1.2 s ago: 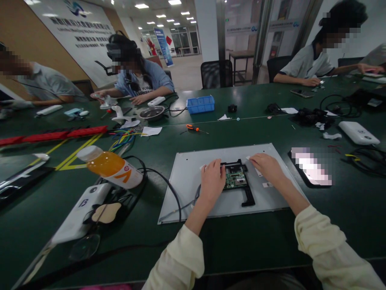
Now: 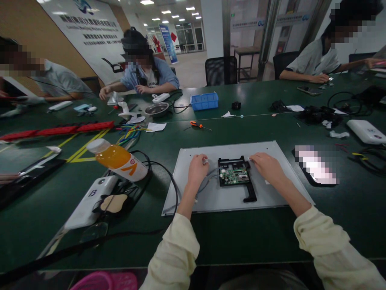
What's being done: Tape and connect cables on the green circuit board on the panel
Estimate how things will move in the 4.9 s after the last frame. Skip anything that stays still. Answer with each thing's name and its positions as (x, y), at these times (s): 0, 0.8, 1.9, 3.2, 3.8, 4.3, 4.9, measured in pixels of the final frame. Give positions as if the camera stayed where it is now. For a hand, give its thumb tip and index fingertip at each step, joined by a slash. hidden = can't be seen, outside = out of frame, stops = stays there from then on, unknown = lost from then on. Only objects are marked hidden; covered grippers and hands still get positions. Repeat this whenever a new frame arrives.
small white tape piece: (205, 161) (208, 162) (215, 165) stops
small white tape piece: (249, 159) (249, 159) (249, 158) (250, 159) (250, 157) (252, 155) (239, 155)
left hand: (206, 163)/(209, 159) (206, 163)/(210, 160) (217, 165)/(216, 164) (219, 161)/(218, 168) (230, 165)/(231, 164) (248, 183)/(244, 170) (249, 182)/(244, 170)
right hand: (256, 162)/(250, 160) (256, 162)/(250, 161) (256, 162)/(251, 161) (255, 162)/(251, 161) (255, 159)/(250, 157) (256, 158)/(250, 156) (241, 156)/(237, 156)

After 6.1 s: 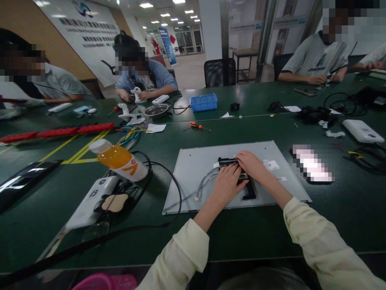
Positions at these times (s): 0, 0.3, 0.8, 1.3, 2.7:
white flat ribbon cable: (267, 165) (265, 165) (262, 165) (258, 179) (256, 184)
left hand: (247, 181)/(243, 169) (247, 181)/(243, 168) (243, 175)/(241, 166) (233, 171)/(238, 163) (247, 192)/(255, 188)
right hand: (239, 160)/(234, 159) (246, 158)/(241, 153) (267, 166)/(261, 160) (262, 172)/(261, 171) (258, 182)/(254, 183)

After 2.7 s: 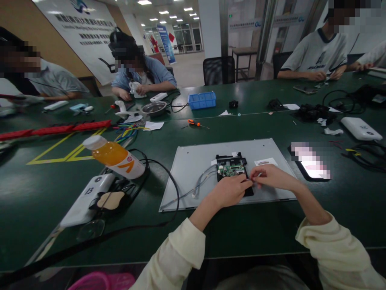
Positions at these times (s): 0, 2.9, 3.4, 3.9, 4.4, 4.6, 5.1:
small white tape piece: (213, 162) (213, 162) (213, 162) (214, 161) (206, 159) (202, 158) (202, 158)
small white tape piece: (235, 154) (235, 154) (235, 154) (235, 154) (235, 154) (235, 153) (242, 144)
white flat ribbon cable: (253, 180) (254, 186) (247, 183) (252, 170) (255, 159) hidden hidden
left hand: (245, 189)/(252, 185) (235, 170)/(239, 163) (210, 160)/(211, 156) (212, 159)/(212, 159) (208, 153)/(207, 148) (222, 155)/(222, 149) (225, 159)/(223, 152)
right hand: (255, 179)/(251, 181) (292, 220)/(272, 217) (250, 183)/(249, 174) (256, 169)/(257, 166) (251, 160)/(245, 152) (239, 159)/(234, 155) (247, 150)/(241, 147)

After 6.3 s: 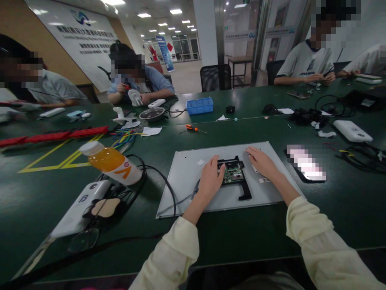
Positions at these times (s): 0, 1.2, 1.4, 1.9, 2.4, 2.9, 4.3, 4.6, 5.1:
small white tape piece: (245, 153) (246, 152) (247, 151) (237, 153) (232, 157) stops
left hand: (224, 165)/(220, 156) (223, 165)/(218, 155) (223, 165)/(219, 155) (227, 169)/(221, 156) (227, 169)/(221, 157) (227, 169)/(221, 157) (200, 162)/(200, 157) (201, 164)/(202, 161) (200, 161)/(202, 161)
right hand: (250, 156)/(245, 151) (249, 156)/(246, 153) (251, 153)/(247, 152) (240, 155)/(234, 153) (236, 158)/(231, 159) (235, 160)/(232, 161) (239, 160)/(232, 157) (245, 159)/(238, 156) (245, 159)/(238, 156)

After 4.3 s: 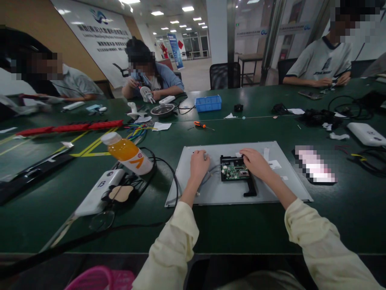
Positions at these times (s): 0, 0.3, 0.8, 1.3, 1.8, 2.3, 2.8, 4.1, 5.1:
small white tape piece: (205, 156) (208, 157) (213, 158) (218, 159) (219, 162) (218, 162) hidden hidden hidden
white flat ribbon cable: (266, 154) (266, 154) (266, 154) (266, 154) (266, 154) (266, 154) (266, 154) (266, 154) (252, 174)
left hand: (207, 157)/(207, 152) (207, 159)/(209, 156) (206, 156)/(208, 156) (216, 158)/(218, 156) (216, 160)/(216, 158) (219, 161)/(218, 161) (222, 160)/(220, 164) (221, 157)/(220, 163) (228, 159)/(228, 162)
right hand: (245, 157)/(238, 154) (251, 156)/(244, 153) (251, 157)/(244, 153) (250, 157)/(243, 154) (249, 158)/(243, 157) (249, 159)/(243, 157) (262, 152)/(256, 151) (264, 156)/(262, 147) (259, 168)/(258, 166)

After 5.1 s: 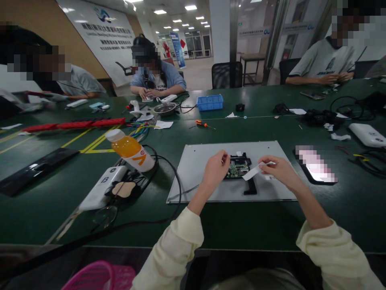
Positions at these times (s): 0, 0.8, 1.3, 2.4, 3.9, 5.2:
white flat ribbon cable: (253, 172) (253, 179) (257, 179) stops
left hand: (229, 157)/(229, 161) (248, 183)/(253, 180) (247, 184)/(257, 181) (248, 184)/(257, 180) (222, 158)/(220, 158) (209, 155)/(209, 149)
right hand: (259, 166)/(258, 164) (258, 176)/(262, 175) (259, 179)/(259, 175) (260, 178)/(256, 179) (251, 159)/(245, 154) (260, 161)/(253, 157)

